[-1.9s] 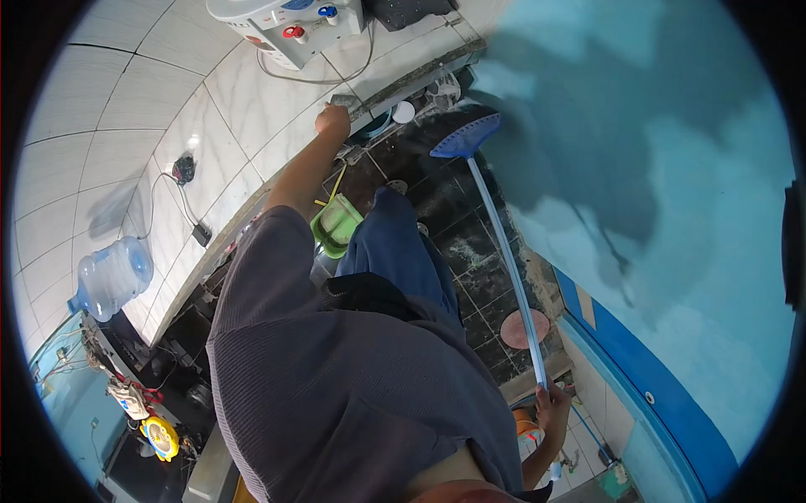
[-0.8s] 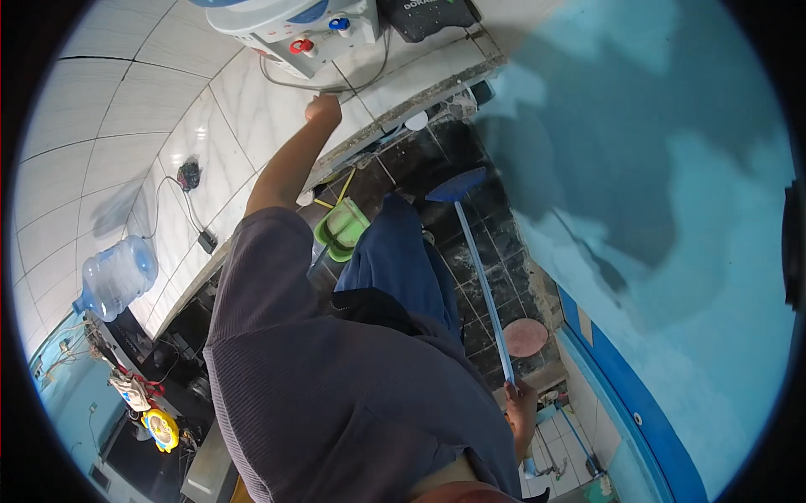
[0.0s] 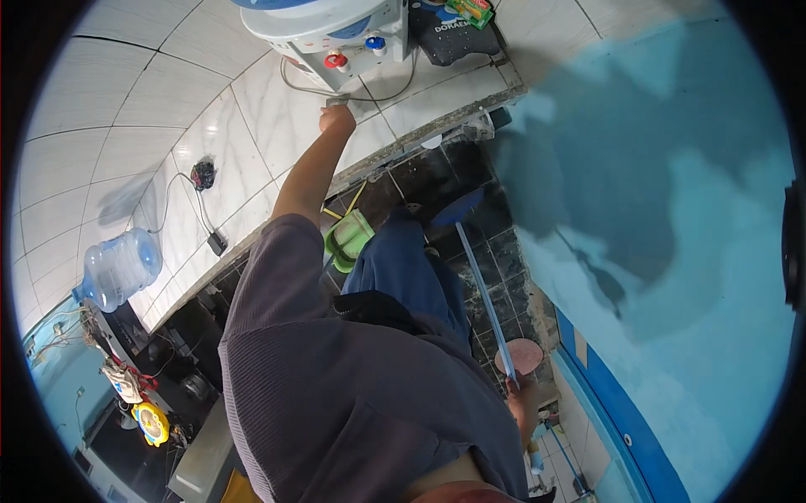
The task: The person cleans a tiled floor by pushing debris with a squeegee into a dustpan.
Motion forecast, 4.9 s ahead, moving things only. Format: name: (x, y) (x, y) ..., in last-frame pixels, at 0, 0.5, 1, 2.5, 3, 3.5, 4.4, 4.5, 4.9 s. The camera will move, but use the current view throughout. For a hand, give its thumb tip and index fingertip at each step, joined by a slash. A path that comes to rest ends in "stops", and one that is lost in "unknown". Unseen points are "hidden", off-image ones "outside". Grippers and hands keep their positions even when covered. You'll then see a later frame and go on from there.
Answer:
blue long-handled broom: (481, 284) (511, 276) (501, 274) (467, 324) (482, 345) (464, 337) (454, 322) stops
metal scraper with dark handle: (336, 103) (346, 110) (311, 190) (251, 345) (328, 295) (368, 195) (376, 176) (384, 173) (413, 157)
left hand: (340, 114)/(333, 113) (351, 100)/(357, 106) (317, 190)/(321, 199) (264, 352)/(256, 347) (341, 309)/(319, 289) (374, 213)/(368, 191) (386, 192)/(372, 174) (392, 191)/(384, 173) (419, 173)/(409, 159)
right hand: (510, 380)/(512, 374) (544, 427)/(545, 435) (538, 409)/(543, 416) (495, 409)/(501, 408) (497, 415)/(495, 416) (473, 383)/(476, 382) (464, 370)/(466, 373) stops

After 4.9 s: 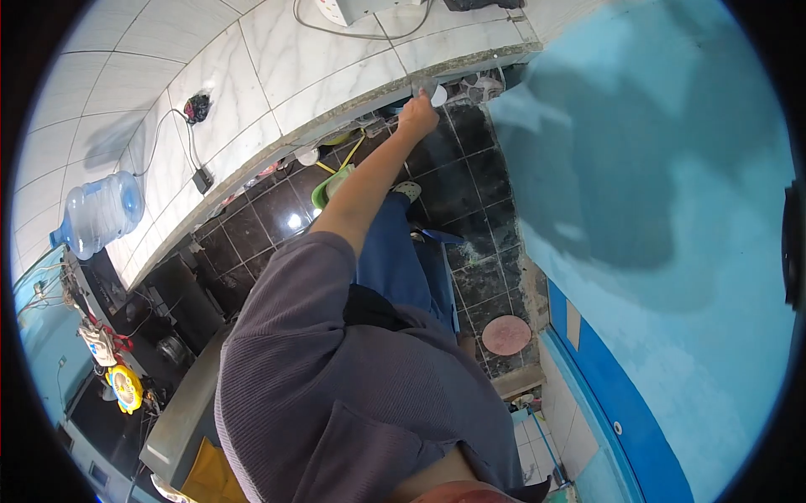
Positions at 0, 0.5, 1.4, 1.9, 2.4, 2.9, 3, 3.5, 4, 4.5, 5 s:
blue long-handled broom: (451, 279) (452, 273) (476, 314) (451, 346) (405, 251) (399, 311) (399, 313) (384, 275) (357, 330) (308, 290) (362, 324)
green dustpan with long blue handle: (326, 192) (326, 192) (326, 192) (313, 273) (305, 267) (273, 285) (270, 289) (276, 286) (268, 296) (262, 313) (252, 326)
metal scraper with dark handle: (423, 92) (412, 117) (246, 263) (248, 280) (263, 315) (251, 332) (250, 331) (242, 340) (234, 355) (227, 344) (241, 371)
left hand: (429, 107)/(419, 94) (408, 135)/(395, 111) (257, 267)/(248, 269) (258, 270)/(263, 276) (260, 297)/(267, 296) (245, 313)/(251, 312) (244, 312)/(249, 311) (238, 321)/(245, 318) (229, 336)/(237, 333) (233, 337)/(238, 336) (247, 370)/(252, 366)
right hand: (458, 332)/(458, 337) (453, 349)/(456, 349) (477, 415)/(485, 398) (455, 438)/(463, 422) (407, 279)/(415, 257) (397, 331)/(400, 328) (398, 336)/(399, 334) (386, 294)/(384, 300) (365, 374)/(363, 364) (325, 313)/(326, 312) (379, 365)/(378, 354)

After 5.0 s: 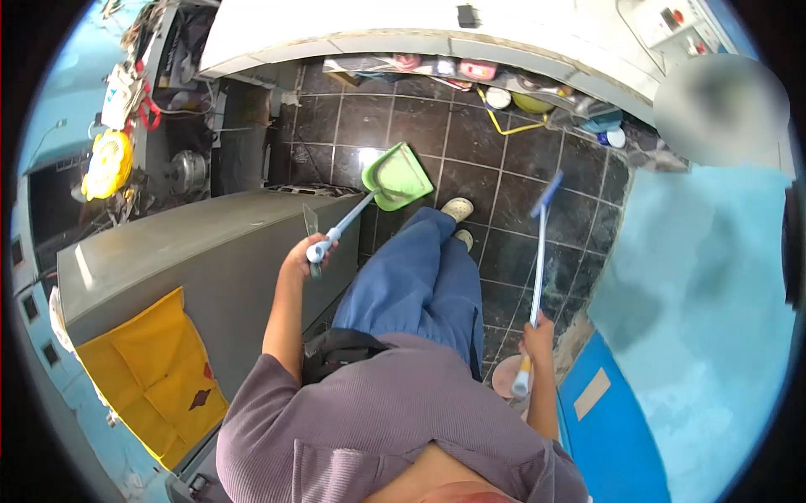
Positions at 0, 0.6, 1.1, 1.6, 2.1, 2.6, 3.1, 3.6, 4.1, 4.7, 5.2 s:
blue long-handled broom: (539, 267) (318, 137) (475, 197) (347, 149) (451, 187) (331, 116) (380, 162) (513, 250) (528, 250) (623, 248) (603, 302)
green dustpan with long blue handle: (383, 187) (369, 190) (358, 182) (360, 180) (369, 169) (380, 163) (370, 173) (412, 186) (476, 198) (587, 232) (637, 231)
metal scraper with dark handle: (311, 234) (307, 235) (311, 232) (300, 237) (300, 216) (302, 223) (297, 222) (315, 200) (375, 175) (518, 175) (614, 170)
left hand: (324, 236)/(331, 238) (318, 243)/(325, 246) (321, 241)/(327, 244) (311, 250)/(310, 253) (311, 231)/(312, 236) (315, 239)/(312, 244) (310, 238)/(307, 243) (324, 220)/(324, 226) (378, 199)/(374, 205) (520, 195)/(510, 199) (614, 182)/(602, 184)
right hand: (528, 321)/(530, 308) (335, 158)/(335, 159) (478, 249)/(486, 238) (370, 175)/(367, 172) (452, 230)/(455, 222) (340, 127)/(341, 133) (397, 190)/(397, 196) (494, 294)/(495, 288) (508, 282)/(505, 280) (602, 265)/(599, 264) (580, 316)/(577, 312)

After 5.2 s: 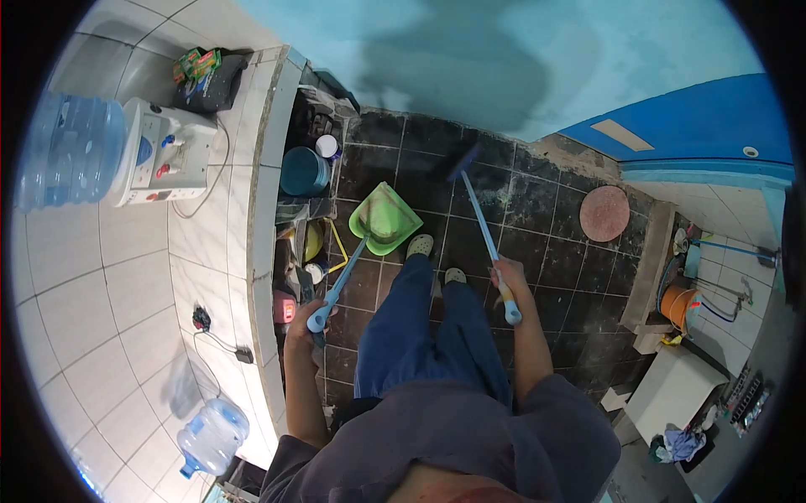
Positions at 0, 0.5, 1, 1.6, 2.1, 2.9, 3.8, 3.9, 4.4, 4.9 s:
blue long-handled broom: (481, 220) (382, 159) (403, 177) (424, 185) (396, 174) (429, 206) (477, 223) (493, 234) (539, 201) (534, 217)
green dustpan with long blue handle: (374, 230) (363, 214) (352, 209) (342, 226) (338, 255) (355, 235) (405, 219) (406, 216) (414, 209) (415, 206)
metal scraper with dark handle: (311, 299) (297, 261) (294, 259) (286, 255) (271, 244) (282, 246) (338, 200) (338, 198) (338, 190) hidden
left hand: (321, 302)/(329, 304) (308, 265)/(321, 271) (312, 268)/(315, 271) (308, 255)/(307, 263) (298, 254)/(295, 263) (310, 251)/(293, 255) (357, 212)/(341, 209) (360, 211)/(344, 208) (362, 205)/(345, 196) (361, 208)/(345, 200)
right hand: (493, 259)/(489, 260) (405, 183)/(403, 188) (426, 219)/(424, 221) (433, 222)/(435, 231) (420, 195)/(421, 202) (451, 238)/(451, 244) (487, 259)/(485, 259) (499, 272)/(498, 273) (537, 237)/(530, 241) (530, 254)/(525, 260)

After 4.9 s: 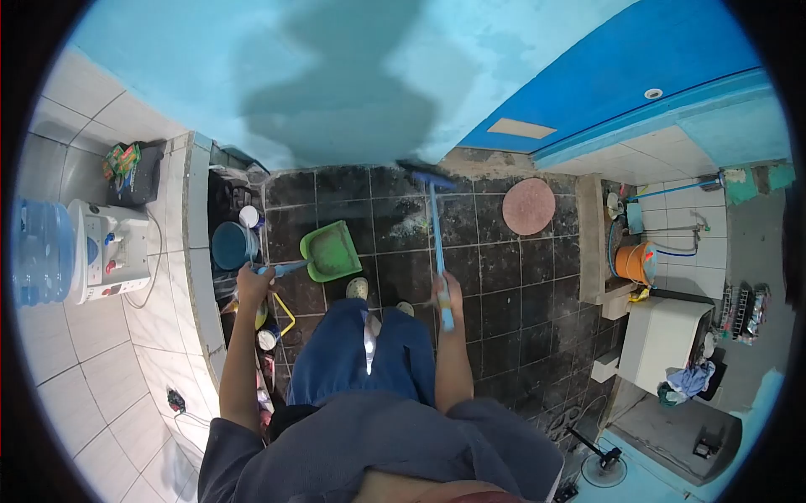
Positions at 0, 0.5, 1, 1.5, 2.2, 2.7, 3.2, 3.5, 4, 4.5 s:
blue long-handled broom: (437, 235) (433, 269) (416, 261) (396, 231) (399, 227) (434, 276) (436, 261) (426, 256) (430, 250) (433, 253)
green dustpan with long blue handle: (319, 257) (318, 261) (321, 262) (321, 269) (325, 266) (327, 266) (340, 249) (342, 245) (347, 244) (348, 239)
metal scraper with dark handle: hidden hidden hidden hidden hidden (266, 294) (284, 275) (284, 265) stops
left hand: (273, 270)/(260, 266) (273, 268)/(263, 267) (273, 274)/(257, 271) (277, 268)/(263, 263) (277, 267)/(270, 264) (271, 268)/(285, 276) (291, 248)/(302, 256) (290, 238)/(300, 246) (294, 237)/(303, 246) (297, 235)/(305, 243)
right hand: (443, 270)/(439, 277) (439, 299)/(438, 305) (418, 294)/(411, 297) (403, 267)/(401, 270) (400, 263)/(396, 263) (439, 310)/(436, 314) (432, 285)/(430, 292) (424, 287)/(421, 287) (426, 270)/(425, 270) (433, 287)/(431, 286)

